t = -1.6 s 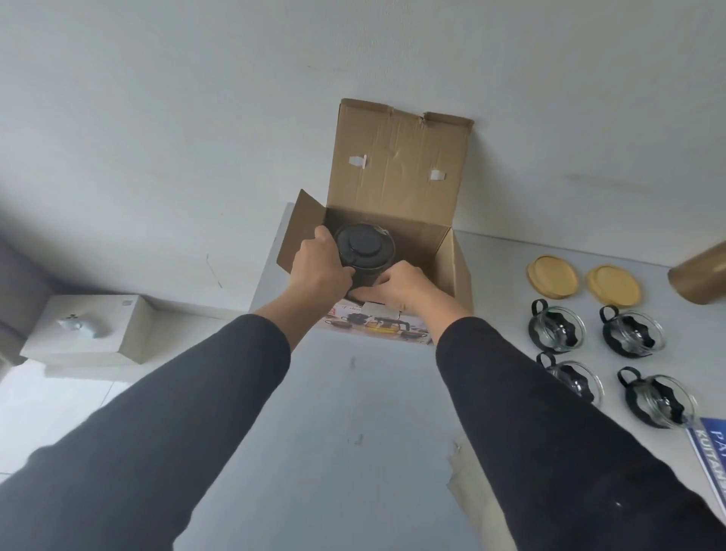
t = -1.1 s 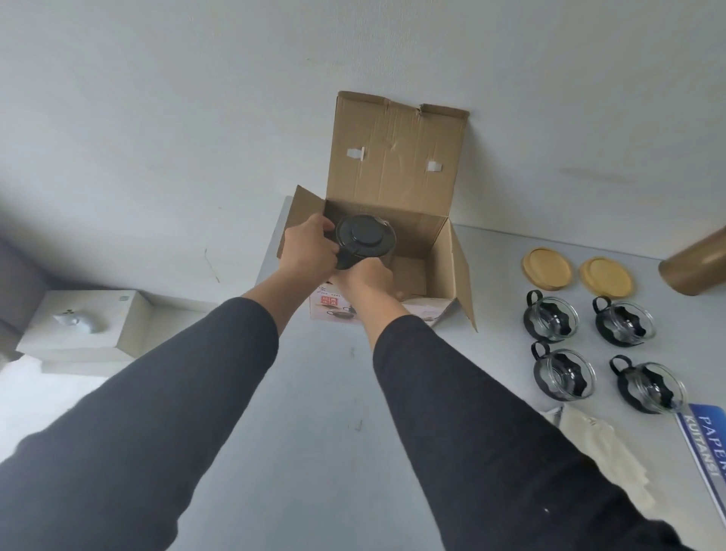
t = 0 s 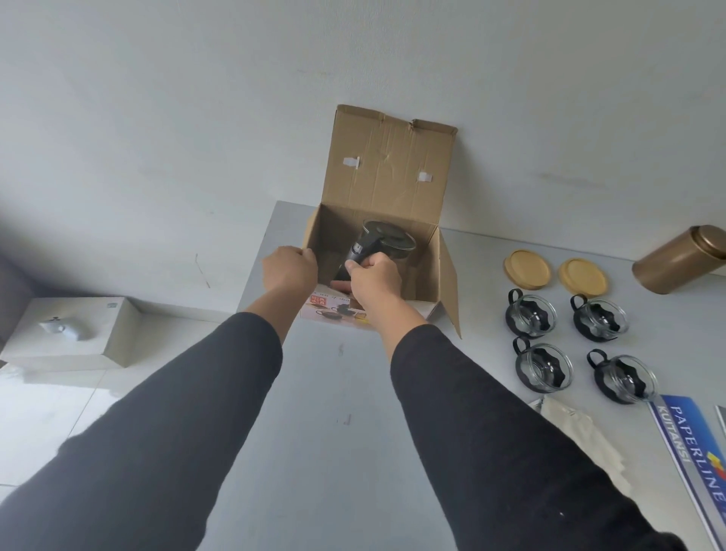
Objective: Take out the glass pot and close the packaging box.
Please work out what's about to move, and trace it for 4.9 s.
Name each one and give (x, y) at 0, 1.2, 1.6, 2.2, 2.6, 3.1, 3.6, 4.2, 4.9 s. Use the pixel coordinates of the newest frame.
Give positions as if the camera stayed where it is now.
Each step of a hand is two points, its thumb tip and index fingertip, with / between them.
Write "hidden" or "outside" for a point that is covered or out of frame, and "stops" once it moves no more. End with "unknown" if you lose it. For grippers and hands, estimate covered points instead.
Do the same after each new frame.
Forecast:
glass teapot with black lid and handle: (382, 244) (498, 186) (498, 252) (491, 270) stops
red cardboard packaging box: (374, 264) (359, 257) (360, 259) (361, 261) (360, 261) (336, 263) (311, 258) (315, 252) (301, 246)
left hand: (301, 250)/(311, 272) (289, 261)/(290, 259) unknown
right hand: (352, 261)/(355, 264) (473, 243)/(486, 233) (476, 296)/(485, 289) (471, 308)/(483, 304) (461, 304)/(482, 303) (408, 301)/(385, 319) (391, 290)/(389, 284) (372, 212)/(375, 220) (398, 157)/(385, 175)

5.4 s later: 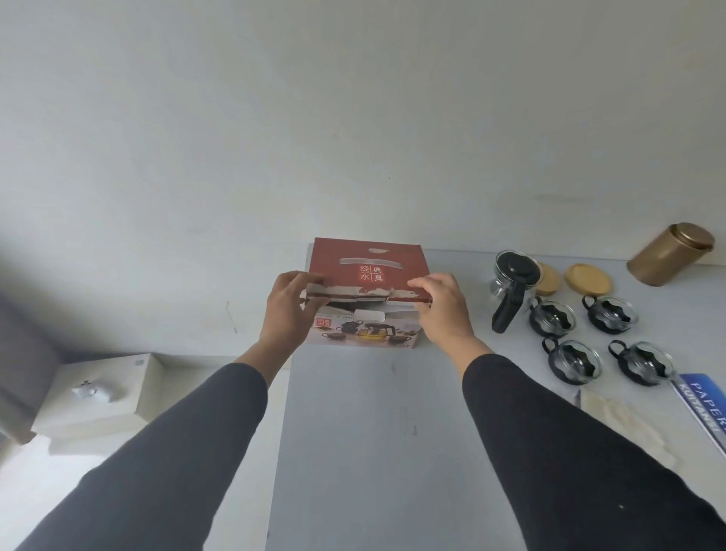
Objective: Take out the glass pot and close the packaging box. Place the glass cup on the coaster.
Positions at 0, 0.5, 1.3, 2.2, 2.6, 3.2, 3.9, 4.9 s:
red cardboard packaging box: (366, 290) (369, 292) (369, 291) (369, 279) (369, 252) (367, 248) stops
left hand: (323, 298)/(324, 279) (323, 299)/(326, 283) (321, 294)/(322, 282) (326, 280)/(313, 270) (326, 248)/(319, 242) (322, 241)/(308, 243) (395, 272)/(383, 283) (598, 403)/(524, 363)
right hand: (421, 303)/(411, 283) (424, 305)/(417, 300) (386, 331)/(385, 314) (391, 292)/(412, 267) (396, 257)/(407, 242) (401, 269)/(417, 235) (491, 287)/(500, 252) (672, 319)/(667, 301)

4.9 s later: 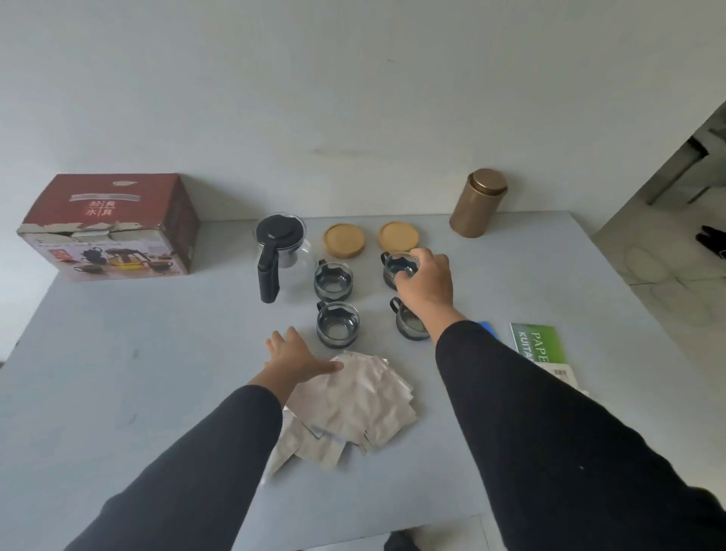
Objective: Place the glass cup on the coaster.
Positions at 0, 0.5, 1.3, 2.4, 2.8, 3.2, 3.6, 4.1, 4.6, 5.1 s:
glass cup with black holder: (412, 322) (412, 322) (412, 322) (412, 322) (412, 322) (410, 317) (415, 281) (408, 216) (402, 225) (402, 226)
round wooden coaster: (398, 236) (398, 236) (394, 232) (441, 286) (448, 284) stops
left hand: (343, 365)/(288, 331) (350, 375)/(288, 324) (346, 375)/(287, 321) (348, 375)/(291, 326) (352, 366)/(298, 330) (357, 353)/(295, 354) (367, 344)/(300, 355) (363, 346)/(299, 355) stops
right hand: (406, 269)/(412, 251) (396, 238)/(405, 225) (384, 244)/(405, 220) (432, 300)/(451, 272) (421, 342)/(423, 302) (395, 341)/(416, 305) (399, 302)/(420, 268) (394, 234)/(411, 214) (393, 243)/(405, 217) (395, 246)/(408, 214)

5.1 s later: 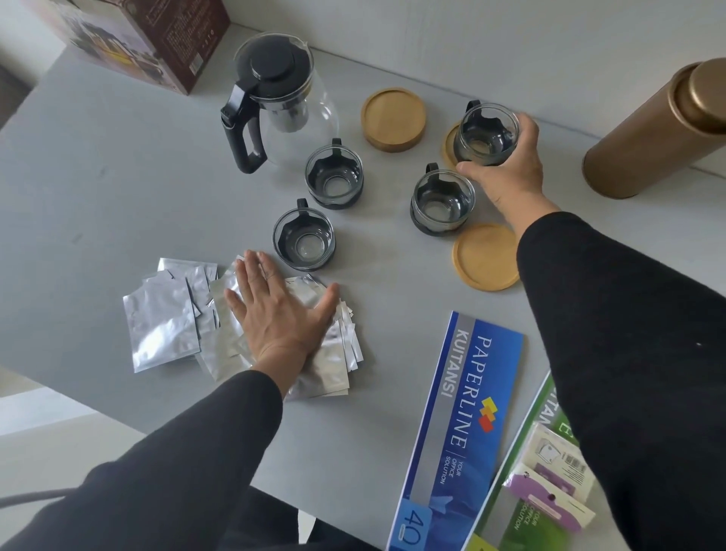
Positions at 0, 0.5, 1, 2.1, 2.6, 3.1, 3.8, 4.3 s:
glass cup with black holder: (442, 201) (442, 201) (446, 207) (501, 248) (490, 240) (460, 214) (467, 209) (467, 209)
round wooden coaster: (488, 257) (488, 257) (488, 257) (488, 257) (474, 255) (447, 229) (435, 230) (426, 231)
left hand: (331, 282)/(254, 252) (333, 284)/(256, 254) (334, 286)/(258, 257) (334, 286)/(258, 256) (335, 286)/(257, 255) (334, 287)/(257, 256) (303, 278)/(250, 234) (304, 283)/(252, 232)
right hand: (459, 165)/(516, 116) (481, 233)/(529, 195) (415, 227)/(474, 195) (462, 265)/(532, 234) (446, 257)/(545, 214) (425, 234)/(512, 186) (382, 203)/(429, 142) (299, 184)/(361, 139)

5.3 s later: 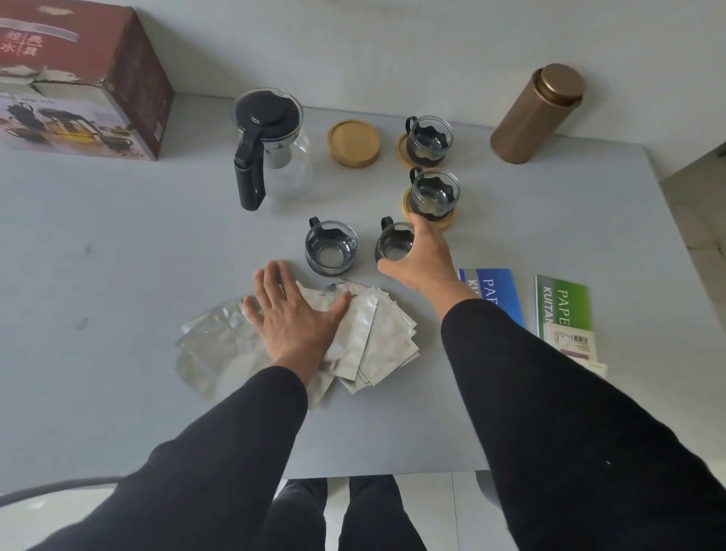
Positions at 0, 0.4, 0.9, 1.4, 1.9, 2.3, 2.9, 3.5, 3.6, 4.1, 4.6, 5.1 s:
glass cup with black holder: (397, 243) (401, 248) (401, 248) (401, 248) (401, 248) (401, 248) (401, 248) (404, 245) (405, 235) (376, 133) (356, 132) (361, 131)
round wooden coaster: (354, 143) (354, 143) (354, 143) (350, 142) (345, 193) stops
right hand: (380, 259)/(410, 210) (376, 185)/(400, 147) (340, 161)/(356, 124) (340, 162)/(362, 123) (336, 214)/(349, 162) (337, 221)/(349, 174) (388, 246)/(421, 208) (382, 263)/(422, 231) (382, 256)/(423, 223) (356, 156)/(389, 123) (338, 151)/(367, 123) (348, 144)/(386, 97)

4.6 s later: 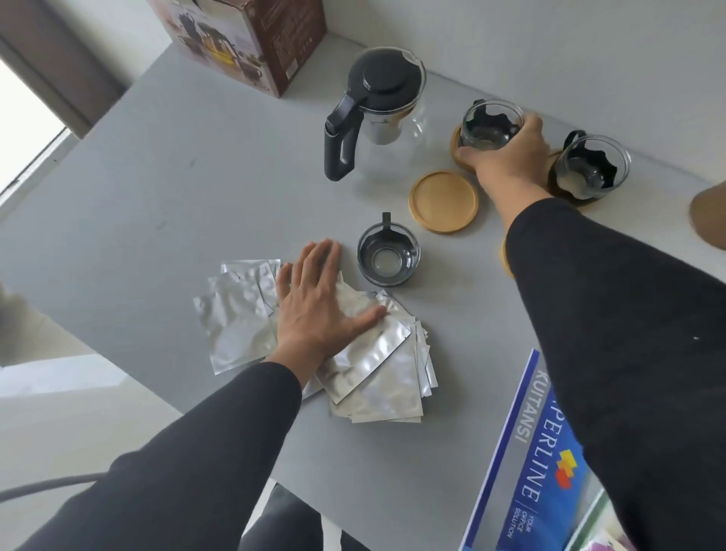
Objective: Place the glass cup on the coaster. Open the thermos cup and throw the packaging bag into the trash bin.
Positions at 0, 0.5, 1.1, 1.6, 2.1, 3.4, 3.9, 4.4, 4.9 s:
glass cup with black holder: (388, 253) (388, 253) (388, 253) (389, 249) (449, 191) (441, 190) stops
left hand: (384, 302)/(334, 239) (383, 302)/(334, 239) (381, 305)/(332, 241) (381, 303)/(332, 241) (380, 302)/(334, 240) (350, 254)/(338, 239) (305, 259)/(309, 236) (503, 323)/(508, 278) outside
right hand: (456, 145)/(512, 121) (468, 141)/(549, 93) (381, 277)/(439, 240) (357, 267)/(415, 228) (423, 216)/(470, 167) (383, 214)/(419, 177) (351, 288)/(402, 261) (583, 328)/(661, 309) outside

